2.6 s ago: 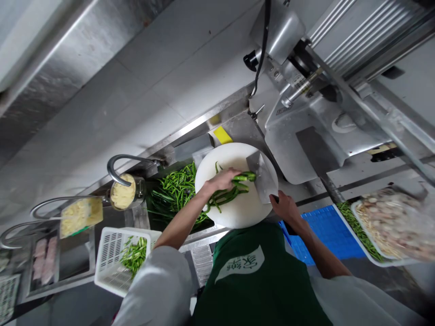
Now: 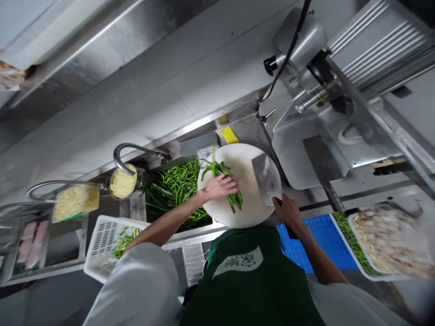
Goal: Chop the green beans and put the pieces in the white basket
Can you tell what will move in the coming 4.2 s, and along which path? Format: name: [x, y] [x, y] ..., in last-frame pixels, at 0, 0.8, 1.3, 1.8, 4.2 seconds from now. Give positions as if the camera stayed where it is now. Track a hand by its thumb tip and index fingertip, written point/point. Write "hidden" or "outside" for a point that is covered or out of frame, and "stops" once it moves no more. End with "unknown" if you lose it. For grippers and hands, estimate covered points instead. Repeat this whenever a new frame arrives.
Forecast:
bunch of long green beans: [226, 183] [240, 184] [240, 183] [233, 183] [224, 194]
left hand: [230, 187]/[238, 188] [245, 188]/[231, 174] [250, 195]/[234, 180] [234, 194]/[233, 190] [215, 185]/[215, 188]
right hand: [274, 198]/[277, 201] [281, 193]/[285, 195] [282, 195]/[286, 197] [284, 197]/[288, 200] unknown

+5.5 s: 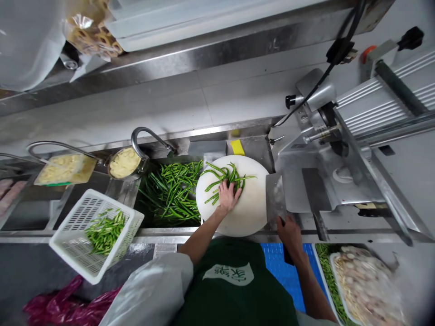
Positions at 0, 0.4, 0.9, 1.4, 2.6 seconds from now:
bunch of long green beans: [228, 184] [239, 192] [235, 196] stops
few curled green beans: [216, 173] [216, 173] [223, 166] stops
left hand: [240, 190]/[235, 184] [241, 200]/[241, 187] [224, 175]/[221, 165] [231, 199]/[223, 188] [217, 194]/[211, 187]

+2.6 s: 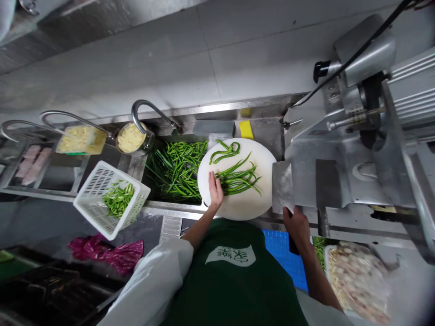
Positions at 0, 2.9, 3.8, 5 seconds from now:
steel cleaver with black handle: [283, 188] [244, 181] [239, 181] [265, 185]
left hand: [217, 178]/[213, 170] [234, 179]/[224, 167] [233, 180]/[221, 166] [234, 167]/[236, 163]
right hand: [284, 208]/[287, 211] [248, 195]/[251, 199] [244, 195]/[249, 198] [263, 200]/[265, 206]

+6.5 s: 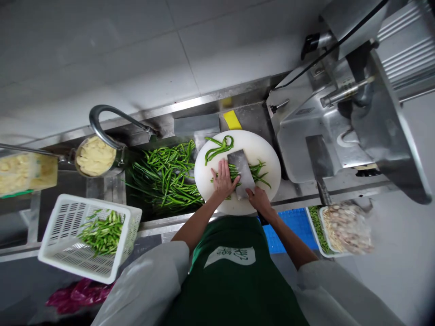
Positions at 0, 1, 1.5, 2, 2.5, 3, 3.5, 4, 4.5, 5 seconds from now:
steel cleaver with black handle: [241, 175] [260, 170] [256, 175] [247, 172] [250, 169] [263, 169] [257, 170] [253, 166] [262, 167] [292, 172]
left hand: [238, 176]/[227, 161] [230, 179]/[222, 164] [247, 177]/[238, 162] [246, 176]/[238, 161] [238, 182]/[236, 169] [253, 175]/[244, 160] unknown
right hand: [248, 189]/[252, 192] [264, 185]/[266, 187] [261, 190]/[264, 192] [250, 187]/[253, 189] [255, 184]/[257, 186] [268, 184]/[270, 186] [263, 185]/[266, 188] [255, 183]/[259, 187] [265, 181]/[266, 184] [292, 187]/[289, 192]

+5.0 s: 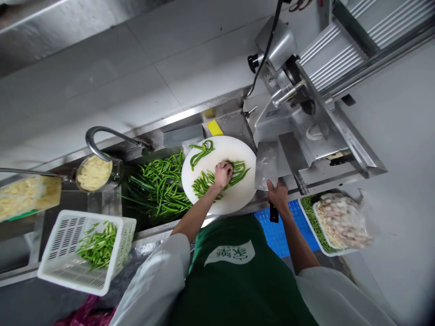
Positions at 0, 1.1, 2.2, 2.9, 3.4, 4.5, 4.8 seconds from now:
steel cleaver with black handle: [267, 168] [245, 170] [259, 164] [251, 171] [243, 162] [258, 170] [254, 169]
left hand: [231, 170]/[233, 170] [238, 170]/[231, 157] [234, 174]/[230, 160] [245, 173]/[238, 158] [243, 172]/[238, 159] [250, 182]/[246, 167] [250, 182]/[245, 167]
right hand: [268, 182]/[268, 187] [249, 183]/[253, 187] [260, 177]/[263, 182] [254, 184]/[257, 188] [246, 175]/[249, 180] [260, 182]/[262, 188] [258, 181]/[260, 186]

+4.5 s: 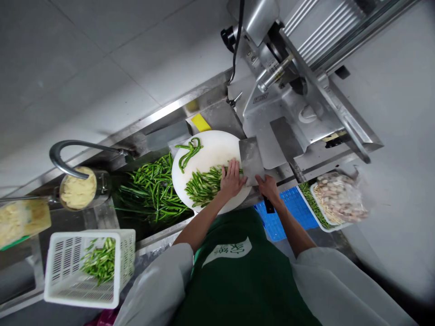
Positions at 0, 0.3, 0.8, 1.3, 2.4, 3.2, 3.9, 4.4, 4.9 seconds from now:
steel cleaver with black handle: [251, 163] [247, 162] [242, 152] [254, 162] [195, 188] [220, 188] [239, 188] [208, 181] [123, 240]
bunch of long green beans: [211, 183] [211, 183] [211, 183] [216, 178] [181, 189] [85, 276] [96, 264] stops
left hand: [245, 177]/[238, 162] [245, 177]/[238, 161] [242, 181]/[235, 164] [217, 192]/[199, 178] [195, 200]/[185, 191] [72, 282]/[75, 274] [207, 176]/[205, 166] [202, 180]/[195, 170] [62, 273]/[54, 275]
right hand: [255, 175]/[257, 180] [253, 175]/[256, 179] [250, 164]/[253, 167] [260, 175]/[263, 179] [200, 212]/[204, 207] unknown

